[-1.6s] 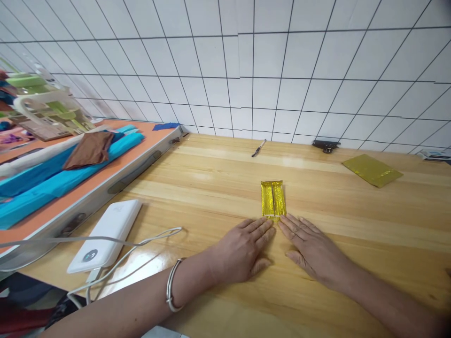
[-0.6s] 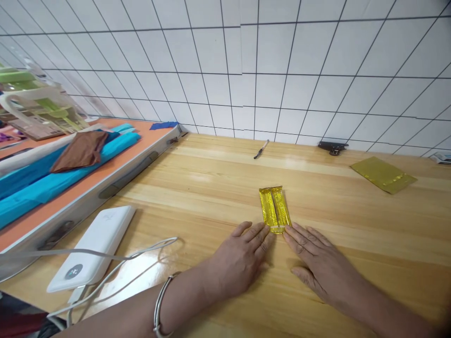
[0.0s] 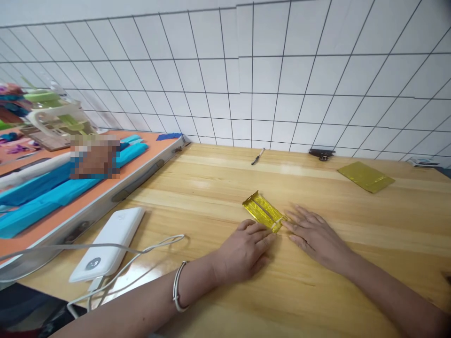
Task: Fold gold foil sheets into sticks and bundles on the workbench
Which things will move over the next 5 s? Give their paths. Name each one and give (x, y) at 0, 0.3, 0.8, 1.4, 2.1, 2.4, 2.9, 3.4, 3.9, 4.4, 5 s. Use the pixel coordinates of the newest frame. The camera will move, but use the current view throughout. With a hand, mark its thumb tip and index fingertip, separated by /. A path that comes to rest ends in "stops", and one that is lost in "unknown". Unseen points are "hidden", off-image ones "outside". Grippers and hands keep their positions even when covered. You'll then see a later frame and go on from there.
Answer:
left hand: (271, 259)/(281, 238) (276, 271)/(283, 243) (254, 230)/(257, 204) (250, 223)/(253, 196) (247, 235)/(255, 213) (245, 220)/(255, 215) (249, 217)/(253, 215) (249, 218)/(253, 208) (250, 212)/(255, 205) (250, 209)/(255, 206) (249, 213)/(257, 205)
right hand: (292, 238)/(283, 221) (285, 240)/(279, 220) (289, 224)/(279, 216) (275, 233)/(274, 204) (278, 232)/(274, 204) (283, 227)/(274, 205) (284, 223)/(277, 201) (285, 226)/(280, 197) (287, 220)/(276, 203) (286, 217)/(275, 202) (287, 222)/(277, 202)

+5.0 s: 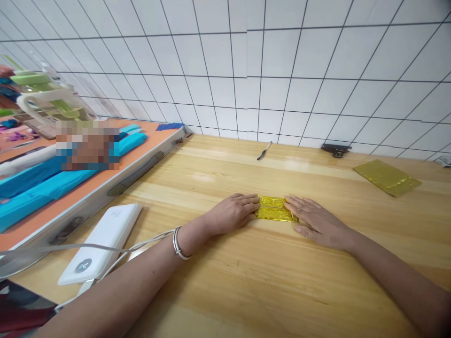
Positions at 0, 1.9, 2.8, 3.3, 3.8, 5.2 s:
right hand: (297, 228)/(285, 205) (300, 220)/(289, 210) (302, 221)/(293, 217) (302, 220)/(293, 217) (299, 218)/(298, 221) (298, 217)/(299, 220)

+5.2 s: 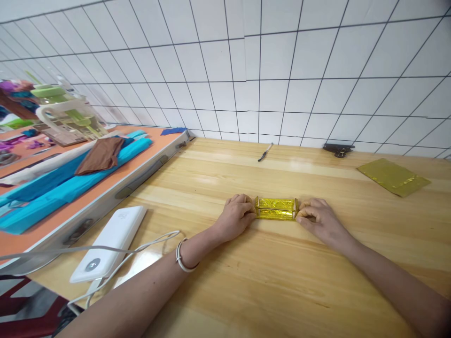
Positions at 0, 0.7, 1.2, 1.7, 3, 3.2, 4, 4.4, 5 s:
left hand: (256, 214)/(255, 217) (255, 214)/(254, 217) (256, 216)/(256, 218) (255, 215)/(255, 216) (264, 230)/(266, 231) (263, 230)/(269, 226) (272, 232)/(275, 232) (272, 232)/(278, 228) (266, 234)/(276, 226)
right hand: (299, 218)/(300, 221) (300, 217)/(300, 220) (300, 219)/(300, 221) (300, 218)/(301, 221) (300, 218)/(303, 218) (300, 218)/(303, 218) (301, 218)/(302, 217) (301, 224)/(291, 222) (304, 232)/(287, 220)

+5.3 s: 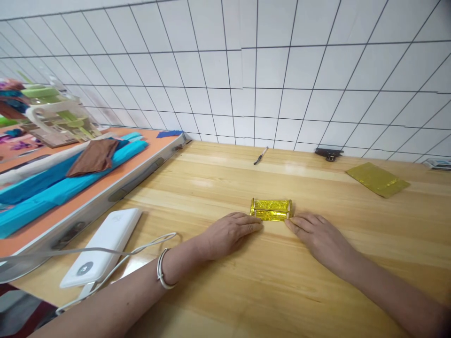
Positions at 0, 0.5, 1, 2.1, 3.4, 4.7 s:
left hand: (249, 235)/(265, 228) (255, 222)/(256, 224) (260, 223)/(256, 226) (250, 220)/(257, 220) (253, 224)/(259, 221) (254, 210)/(256, 211)
right hand: (306, 233)/(287, 223) (300, 226)/(290, 223) (296, 223)/(288, 221) (299, 224)/(290, 223) (301, 227)/(291, 223) (296, 213)/(293, 214)

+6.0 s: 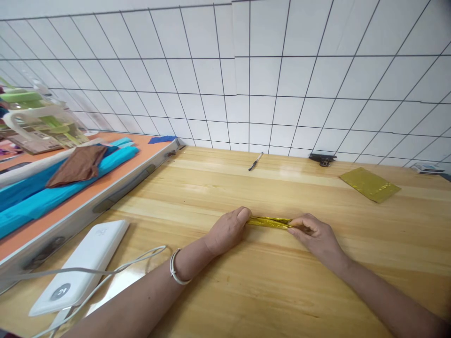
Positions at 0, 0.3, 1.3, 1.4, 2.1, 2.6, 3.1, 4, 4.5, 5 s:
left hand: (241, 223)/(248, 221) (240, 222)/(248, 220) (249, 229)/(248, 230) (249, 230)/(247, 232) (255, 222)/(249, 223) (254, 225)/(256, 227) (256, 225)/(259, 218) (253, 218)/(257, 218) stops
right hand: (292, 229)/(290, 228) (293, 232)/(292, 232) (296, 232)/(293, 237) (295, 233)/(292, 238) (295, 238)/(291, 240) (299, 235)/(291, 229) (302, 229)/(295, 225) (299, 224)/(297, 224) (297, 226)/(295, 224) (295, 225)/(292, 220)

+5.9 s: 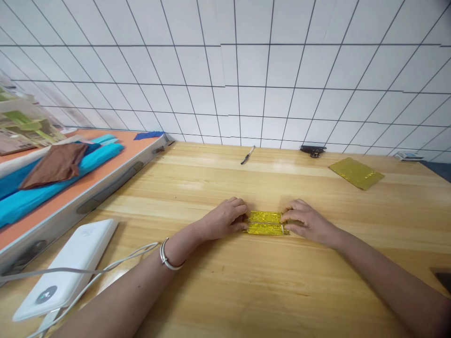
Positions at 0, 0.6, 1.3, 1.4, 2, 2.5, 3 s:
left hand: (248, 226)/(248, 219) (246, 234)/(247, 223) (243, 232)/(244, 234) (244, 229)/(244, 233) (243, 228)/(242, 231) (244, 228)/(245, 230) (242, 238)/(241, 239)
right hand: (287, 227)/(282, 223) (291, 242)/(288, 230) (290, 239)/(289, 239) (290, 237)/(289, 239) (289, 236)/(290, 238) (289, 235)/(286, 234) (291, 242)/(282, 240)

